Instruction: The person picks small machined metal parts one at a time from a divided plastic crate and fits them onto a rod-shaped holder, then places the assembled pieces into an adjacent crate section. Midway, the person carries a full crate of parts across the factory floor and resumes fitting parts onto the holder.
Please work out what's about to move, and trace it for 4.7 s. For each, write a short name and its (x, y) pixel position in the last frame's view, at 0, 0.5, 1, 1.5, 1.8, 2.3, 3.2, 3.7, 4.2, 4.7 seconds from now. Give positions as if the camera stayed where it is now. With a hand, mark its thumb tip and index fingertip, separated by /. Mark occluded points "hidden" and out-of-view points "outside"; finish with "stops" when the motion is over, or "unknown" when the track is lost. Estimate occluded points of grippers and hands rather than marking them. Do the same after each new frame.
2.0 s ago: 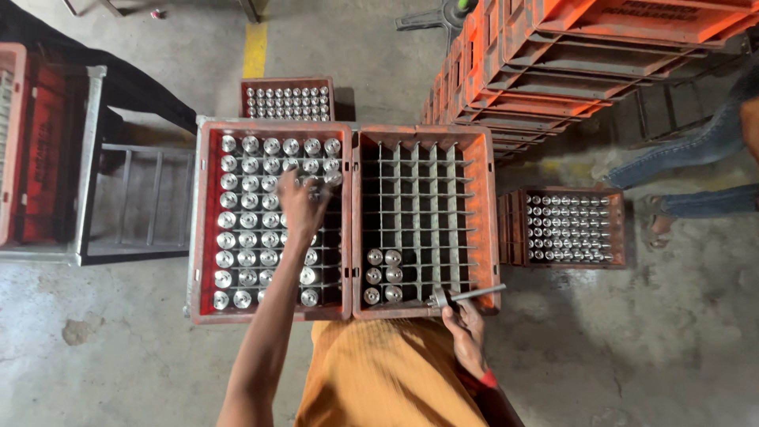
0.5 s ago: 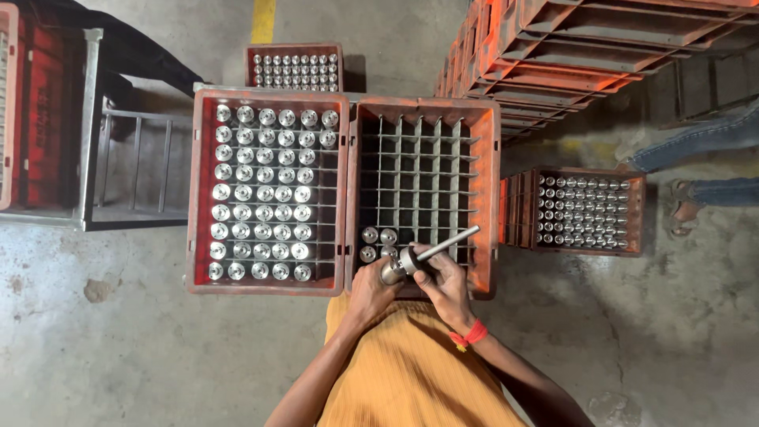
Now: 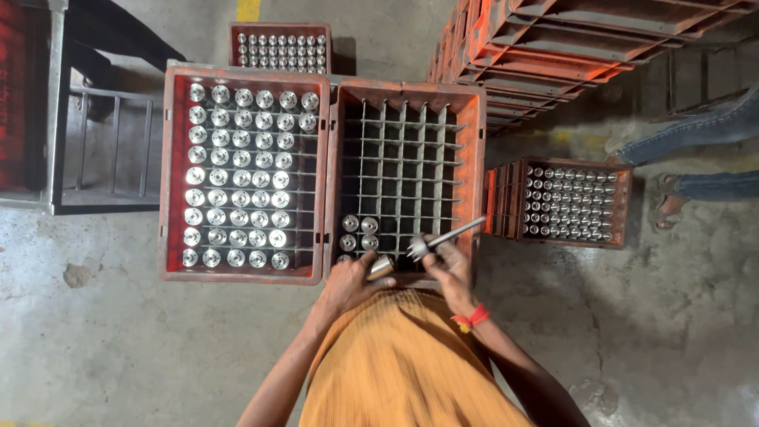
rod-shaped metal holder: (444, 238) (461, 244) (435, 248) (428, 234) (436, 253) (475, 235) (437, 256) (436, 247) (485, 236) (479, 251)
machined metal cylinder: (277, 238) (277, 238) (268, 243) (369, 255) (403, 271) (407, 263) stops
machined metal cylinder: (280, 260) (280, 260) (280, 260) (280, 260) (280, 260) (280, 260) (247, 265) (391, 273) (408, 265) (427, 263)
left hand: (393, 283)/(377, 255) (319, 265)/(319, 252) (281, 251)/(264, 237) (377, 262)/(370, 249) (412, 284)/(406, 260) (383, 286)/(401, 268) (259, 277)/(246, 253) (400, 291)/(397, 276) (413, 281)/(409, 251) (326, 244)/(324, 241)
right hand: (421, 257)/(423, 238) (439, 257)/(442, 240) (415, 267)/(418, 248) (405, 258)/(407, 237) (417, 277)/(416, 254) (452, 253)/(456, 238) (419, 273)/(422, 254) (416, 275)/(415, 250) (459, 254)/(462, 236) (457, 265)/(460, 254)

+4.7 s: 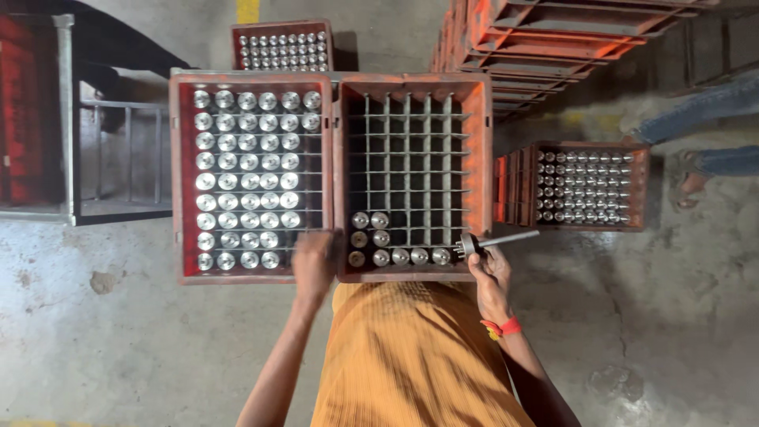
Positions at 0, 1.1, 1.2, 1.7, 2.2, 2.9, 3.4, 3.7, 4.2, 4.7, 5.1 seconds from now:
rod-shaped metal holder: (492, 241) (451, 235) (451, 242) (519, 229) (488, 247) (439, 244) (444, 252) (480, 232) (481, 246) (451, 246) (429, 232)
machined metal cylinder: (289, 219) (404, 253) (409, 257) (455, 258) (458, 257) stops
machined metal cylinder: (288, 199) (288, 199) (288, 199) (288, 199) (288, 199) (312, 223) (409, 268) (399, 250) (400, 237) stops
machined metal cylinder: (288, 180) (288, 180) (288, 180) (288, 180) (288, 180) (288, 180) (288, 180) (288, 180) (288, 180) (276, 189) (375, 257)
left hand: (337, 241)/(335, 239) (405, 263)/(401, 248) (413, 266)/(408, 252) (407, 274)/(447, 255) (296, 230)/(282, 208) (343, 231)/(335, 232) (418, 283)/(410, 261) (407, 270)/(396, 241) (301, 218)/(302, 195) (293, 195)/(270, 182) (387, 261)/(382, 247)
right hand: (470, 256)/(473, 244) (426, 253)/(430, 232) (428, 262)/(432, 239) (491, 241)/(495, 228) (465, 259)/(467, 248) (418, 263)/(421, 246) (422, 277)/(423, 252) (456, 246)/(459, 235) (458, 260)/(461, 253) (428, 261)/(429, 246) (408, 258)/(411, 237)

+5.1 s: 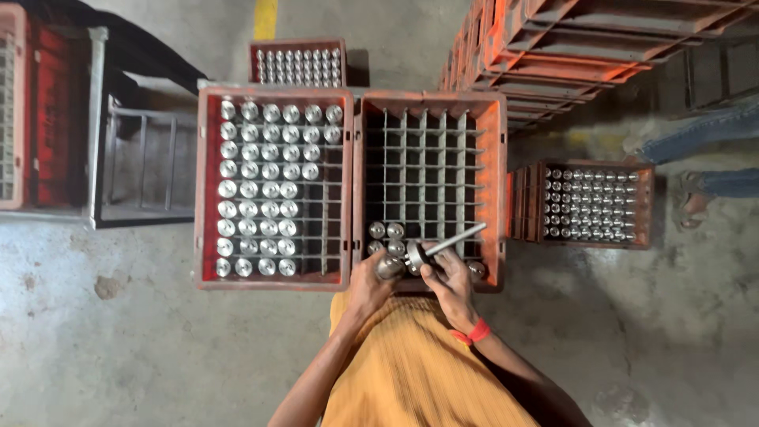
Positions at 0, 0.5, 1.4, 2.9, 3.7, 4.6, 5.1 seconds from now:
rod-shaped metal holder: (444, 244) (456, 251) (481, 264) (520, 236) (480, 263) (446, 247) (530, 235)
machined metal cylinder: (389, 268) (421, 278) (436, 249) stops
machined metal cylinder: (310, 171) (310, 171) (311, 172) (448, 255) (456, 249) stops
machined metal cylinder: (311, 152) (311, 152) (311, 152) (311, 152) (310, 152) (411, 264) (448, 255)
left hand: (401, 272)/(396, 258) (435, 296)/(429, 272) (325, 173)/(298, 154) (432, 275)/(444, 240) (329, 155)/(310, 141) (421, 276)/(413, 260) (448, 273)/(442, 245)
right hand: (422, 269)/(425, 249) (442, 277)/(441, 255) (459, 277)/(462, 266) (493, 248)/(496, 236) (458, 276)/(462, 263) (425, 270)/(427, 246) (503, 245)/(507, 232)

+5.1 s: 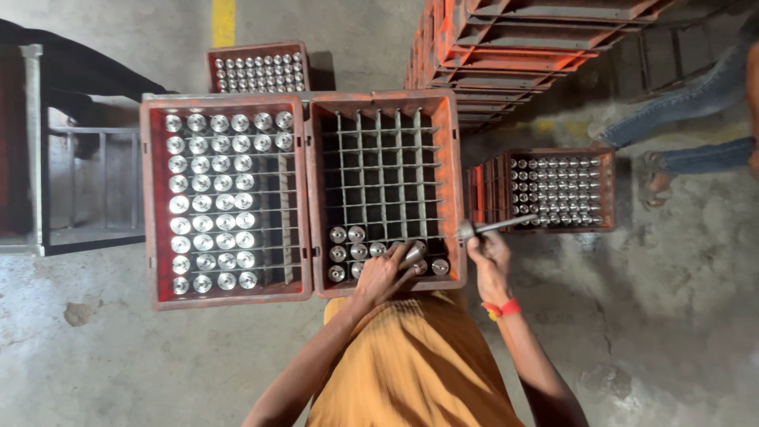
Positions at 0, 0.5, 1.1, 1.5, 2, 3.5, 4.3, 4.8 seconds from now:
rod-shaped metal holder: (492, 227) (492, 258) (453, 267) (421, 249) (397, 254) (446, 266) (411, 247) (503, 231)
machined metal cylinder: (413, 253) (439, 246) stops
machined metal cylinder: (283, 140) (283, 140) (285, 139) (311, 220) (367, 277) (378, 232) stops
machined metal cylinder: (262, 142) (262, 142) (262, 142) (262, 142) (262, 142) (258, 163) (385, 271) (396, 233)
left hand: (417, 271)/(409, 243) (345, 231)/(348, 214) (297, 148)/(289, 117) (342, 225)/(333, 225) (381, 288)/(374, 268) (273, 168)/(252, 157) (397, 286)/(393, 263) (394, 264)/(397, 238)
right hand: (467, 239)/(470, 225) (469, 270)/(471, 257) (431, 282)/(434, 266) (399, 269)/(404, 248) (382, 282)/(380, 259) (424, 282)/(425, 267) (399, 276)/(397, 253) (477, 243)/(480, 229)

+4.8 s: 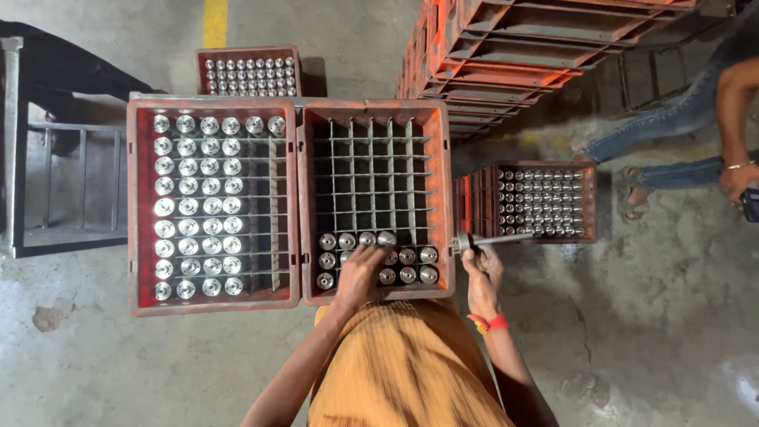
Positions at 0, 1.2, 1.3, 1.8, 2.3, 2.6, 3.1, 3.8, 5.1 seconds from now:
rod-shaped metal holder: (490, 241) (448, 284) (437, 271) (407, 252) (483, 223) (476, 250) (456, 278) (409, 253) (472, 264)
machined metal cylinder: (275, 125) (261, 151) (277, 189) (372, 270) (396, 246) (404, 237) stops
machined metal cylinder: (254, 125) (254, 125) (254, 125) (254, 125) (254, 125) (254, 125) (256, 124) (335, 257) (428, 237)
left hand: (383, 271)/(386, 245) (280, 157)/(249, 142) (310, 206)/(283, 183) (375, 279)/(370, 264) (397, 261)/(392, 229) (382, 262)/(392, 247) (274, 126)/(243, 105) (351, 259)/(350, 255) (293, 279)/(289, 264)
right hand: (464, 252)/(467, 238) (427, 297)/(430, 280) (414, 286)/(416, 266) (387, 276)/(388, 253) (456, 237)/(458, 225) (452, 263)/(456, 249) (430, 290)/(434, 277) (389, 275)/(392, 255) (447, 277)/(450, 265)

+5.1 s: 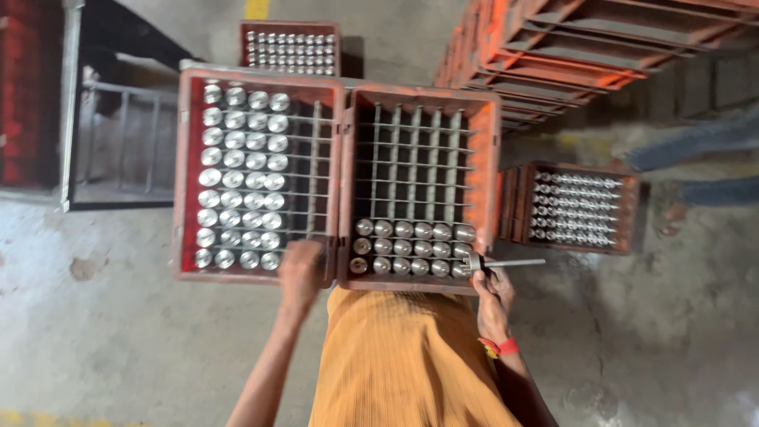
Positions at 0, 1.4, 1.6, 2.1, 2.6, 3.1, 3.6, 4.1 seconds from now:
rod-shaped metal holder: (503, 263) (431, 239) (429, 252) (489, 233) (456, 250) (445, 254) (430, 239) (453, 243)
machined metal cylinder: (269, 261) (388, 265) (398, 273) (363, 206) stops
machined metal cylinder: (249, 260) (249, 260) (249, 260) (249, 260) (248, 257) (214, 265) (379, 262) (395, 263)
left hand: (324, 259)/(322, 244) (398, 278)/(392, 265) (404, 288)/(399, 267) (354, 235)/(363, 201) (264, 256)/(246, 242) (235, 271)/(221, 255) (389, 269)/(378, 255) (403, 272)/(388, 251)
right hand: (476, 273)/(480, 261) (408, 265)/(410, 243) (412, 279)/(410, 255) (461, 245)/(465, 231) (433, 265)/(435, 252) (423, 274)/(425, 257) (405, 262)/(408, 243) (432, 260)/(435, 245)

